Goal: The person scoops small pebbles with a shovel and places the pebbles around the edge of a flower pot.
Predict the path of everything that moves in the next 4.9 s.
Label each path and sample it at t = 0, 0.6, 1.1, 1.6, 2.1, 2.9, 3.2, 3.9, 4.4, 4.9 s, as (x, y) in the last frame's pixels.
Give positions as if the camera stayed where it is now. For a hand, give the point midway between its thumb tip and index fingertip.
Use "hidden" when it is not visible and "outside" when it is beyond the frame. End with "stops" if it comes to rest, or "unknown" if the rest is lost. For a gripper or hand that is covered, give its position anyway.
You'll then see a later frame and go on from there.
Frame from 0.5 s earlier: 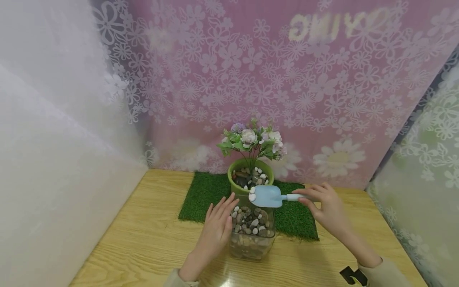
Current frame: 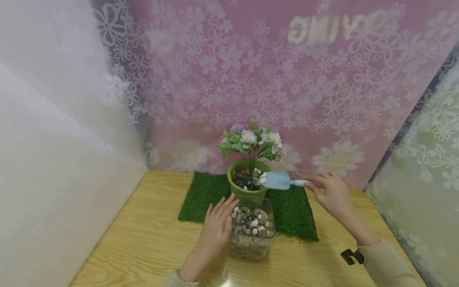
small light blue shovel: (285, 182) (282, 183) (282, 180) (285, 171) (284, 173) (285, 181) (290, 185) (300, 207) (311, 222) (306, 226)
right hand: (308, 182) (301, 180) (301, 176) (308, 173) (310, 176) (309, 185) (314, 192) (320, 214) (330, 227) (318, 239)

